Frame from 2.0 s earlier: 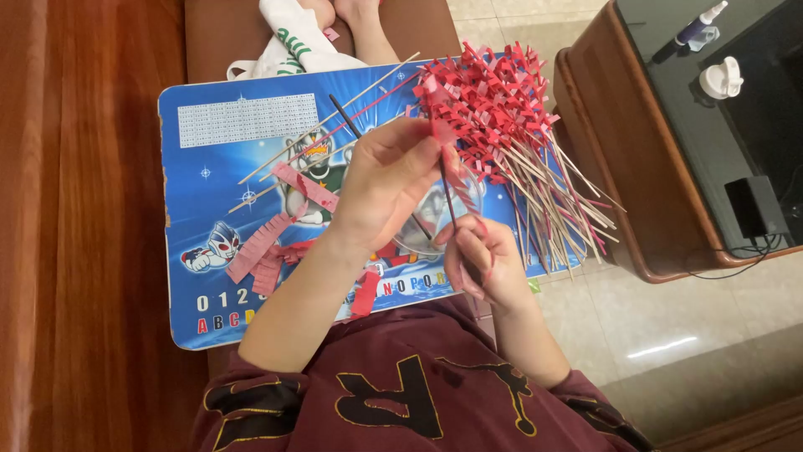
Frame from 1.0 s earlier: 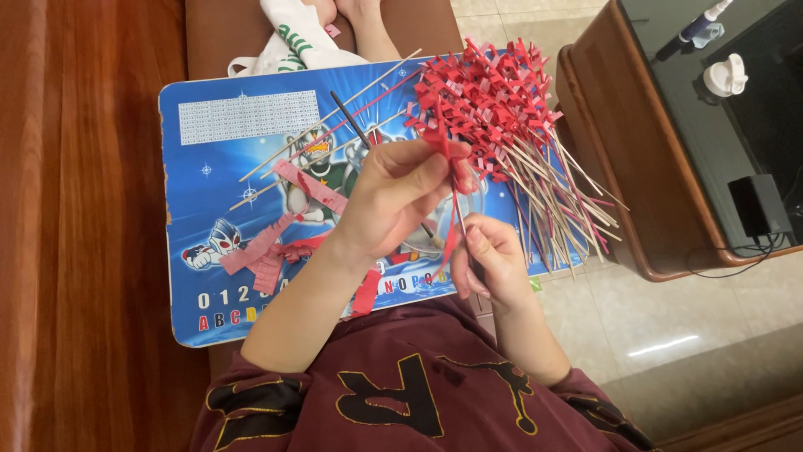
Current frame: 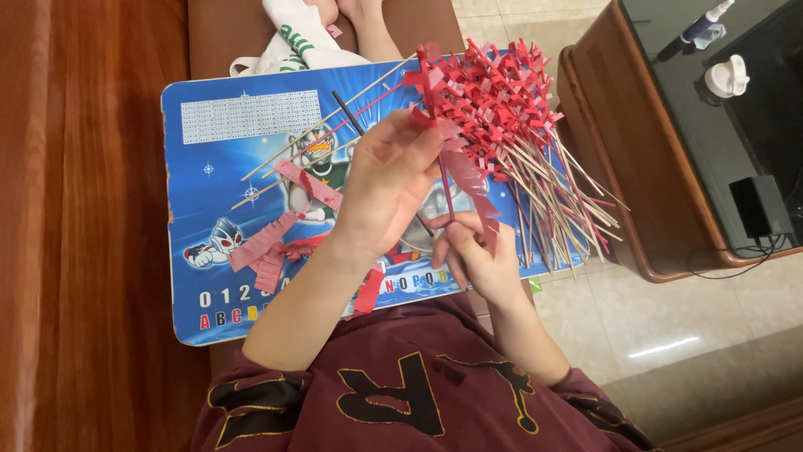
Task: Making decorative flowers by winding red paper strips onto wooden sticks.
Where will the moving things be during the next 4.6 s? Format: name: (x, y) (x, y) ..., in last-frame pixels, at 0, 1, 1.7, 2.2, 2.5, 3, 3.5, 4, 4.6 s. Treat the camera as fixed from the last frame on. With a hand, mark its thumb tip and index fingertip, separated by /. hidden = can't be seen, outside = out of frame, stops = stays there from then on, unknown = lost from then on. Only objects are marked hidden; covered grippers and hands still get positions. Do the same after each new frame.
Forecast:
stick wound with red fringed paper: (442, 163) (456, 158) (457, 146) (458, 138) (466, 136) (450, 134) (449, 125) (453, 131) (406, 153)
left hand: (427, 140)/(432, 122) (441, 147)/(459, 135) (440, 148)/(458, 137) (440, 147)/(464, 141) (453, 157)/(471, 139) (434, 127)/(446, 116) (449, 138)/(451, 128) (440, 144)/(458, 136) (389, 134)/(402, 120)
right hand: (455, 224)/(433, 224) (475, 221)/(446, 240) (472, 224)/(445, 238) (479, 218)/(451, 226) (482, 217)/(454, 229) (460, 212)/(448, 203) (459, 213)/(456, 196) (467, 212)/(447, 203) (462, 188)/(454, 192)

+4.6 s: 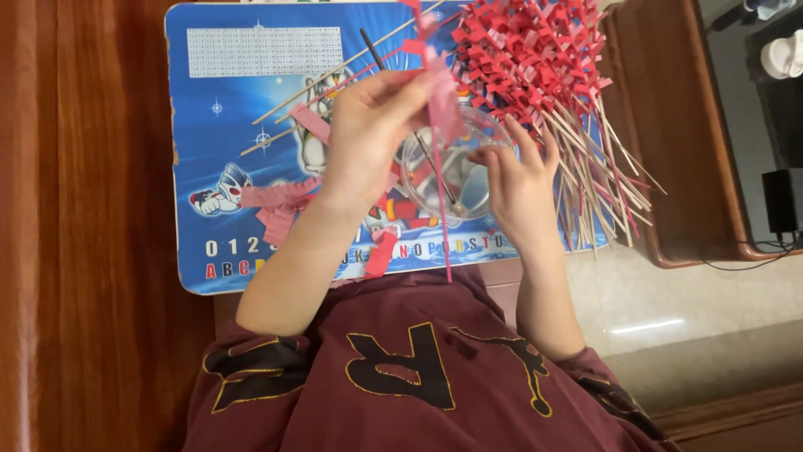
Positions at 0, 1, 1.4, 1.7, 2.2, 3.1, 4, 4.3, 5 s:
stick wound with red fringed paper: (437, 107) (446, 98) (463, 100) (465, 93) (430, 89) (446, 92) (460, 80) (464, 79) (510, 92)
left hand: (421, 82)/(435, 67) (444, 81)/(450, 82) (466, 88)/(464, 89) (459, 81)/(465, 84) (428, 60)/(429, 67) (438, 67)/(444, 70) (441, 62)/(459, 60) (452, 79)/(473, 74) (501, 135)/(517, 105)
right hand: (489, 153)/(479, 156) (522, 180)/(489, 169) (525, 186)/(505, 157) (509, 172)/(485, 149) (492, 137)/(478, 138) (555, 144)/(525, 130) (475, 170)/(478, 150) (481, 170)/(478, 155) (503, 176)/(483, 171)

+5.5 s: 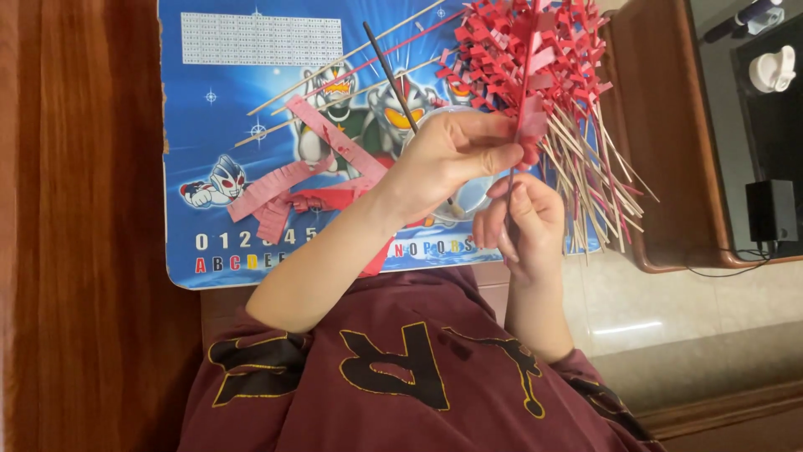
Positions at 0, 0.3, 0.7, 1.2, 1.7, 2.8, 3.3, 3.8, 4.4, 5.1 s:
stick wound with red fringed paper: (524, 107) (520, 102) (524, 108) (509, 78) (515, 86) (509, 78) (502, 84) (548, 90) (613, 83) (628, 93)
left hand: (511, 155)/(528, 141) (514, 143)/(524, 127) (514, 154)/(525, 148) (507, 147)/(520, 144) (506, 162)/(521, 160) (504, 156)/(518, 146) (497, 153)/(507, 149) (497, 154)/(516, 152) (417, 104)/(437, 115) (422, 109)/(437, 118)
right hand: (526, 188)/(495, 192) (517, 183)/(491, 178) (520, 189)/(491, 199) (514, 190)/(475, 189) (525, 207)/(493, 221) (494, 195)/(481, 197) (482, 197)/(486, 188) (521, 201)/(487, 217) (600, 158)/(603, 157) (606, 160)/(608, 158)

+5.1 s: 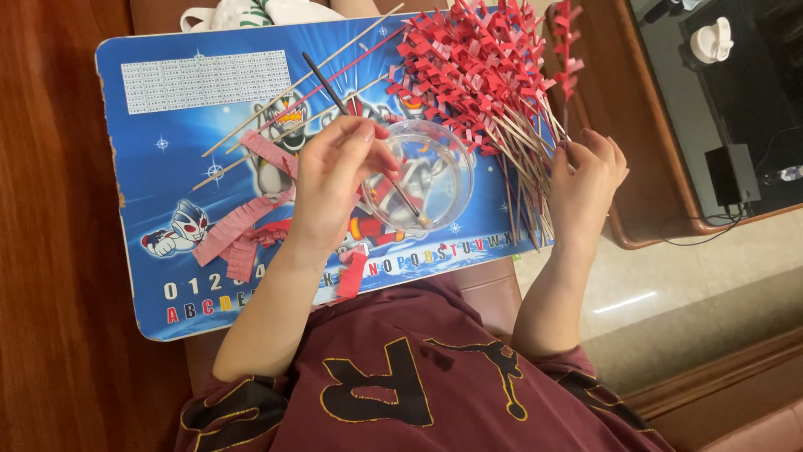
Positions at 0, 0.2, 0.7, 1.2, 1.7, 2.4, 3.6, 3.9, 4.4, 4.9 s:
stick wound with red fringed paper: (566, 85) (547, 85) (531, 82) (536, 93) (536, 93) (536, 93) hidden hidden hidden hidden
plain wooden stick: (302, 79) (302, 79) (302, 79) (302, 79) (309, 77) (267, 13) (552, 160) (497, 158) (503, 165) (514, 169)
pink-red fringed paper strip: (230, 227) (230, 227) (230, 227) (230, 227) (230, 227) (230, 227) (230, 227) (278, 179) (297, 188) (293, 196)
left hand: (365, 130)/(382, 137) (365, 131)/(382, 136) (366, 133)/(384, 141) (330, 115)/(347, 144) (292, 103)/(293, 100) (248, 50)/(243, 48) (244, 152)/(231, 123) (283, 189)/(268, 178) (318, 196)/(299, 180) (298, 186)/(296, 174)
right hand: (559, 150)/(561, 148) (571, 142)/(573, 138) (556, 130)/(558, 128) (575, 133)/(578, 119) (580, 141)/(578, 127) (570, 145)/(572, 130) (559, 154)/(552, 153) (505, 144)/(503, 139) (492, 152)/(484, 147) (492, 157)/(486, 149)

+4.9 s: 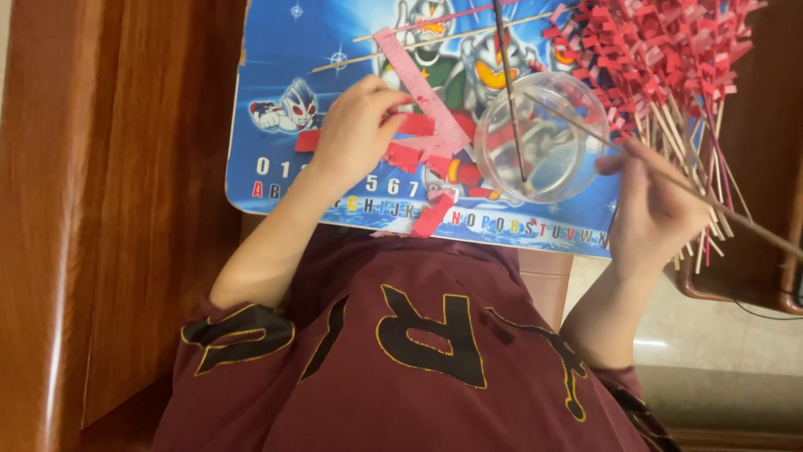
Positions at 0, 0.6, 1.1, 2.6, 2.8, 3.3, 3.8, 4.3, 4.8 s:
plain wooden stick: (671, 178) (740, 234) (674, 315) (639, 233) (644, 233) (658, 210) (757, 183) (668, 227) (628, 130)
pink-red fringed paper strip: (408, 124) (368, 54) (511, 143) (639, 188) (623, 171) (589, 122) (538, 79) (673, 19) outside
left hand: (406, 116)/(408, 103) (359, 64)/(358, 58) (490, 154)/(480, 87) (541, 163)/(583, 181) (517, 153)/(553, 153) (485, 68)/(508, 54) (476, 9)/outside outside outside
right hand: (634, 157)/(630, 145) (633, 173)/(636, 153) (678, 195)/(674, 177) (624, 188)/(649, 176) (631, 186)/(662, 176) (636, 187)/(656, 180) (700, 213)/(728, 159) (684, 206)/(709, 179) (607, 193)/(630, 154)

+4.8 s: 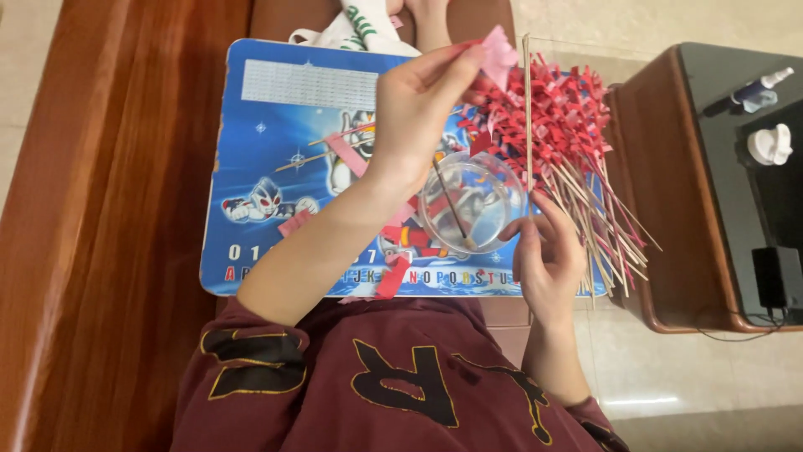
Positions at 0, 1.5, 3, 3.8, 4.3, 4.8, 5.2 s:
plain wooden stick: (528, 176) (521, 192) (506, 189) (502, 196) (502, 195) (509, 210) (508, 205)
pink-red fringed paper strip: (497, 60) (533, 124) (521, 130) (525, 155) (516, 147) stops
left hand: (473, 57)/(488, 46) (492, 93)/(509, 72) (487, 100)/(502, 76) (492, 130)/(512, 105) (493, 126)/(502, 99) (495, 132)/(517, 109) (499, 130)/(521, 104)
right hand: (528, 226)/(536, 193) (521, 227)/(529, 201) (510, 230)/(512, 197) (512, 239)/(500, 213) (500, 242)/(498, 223) (510, 235)/(497, 236) (511, 240)/(491, 238)

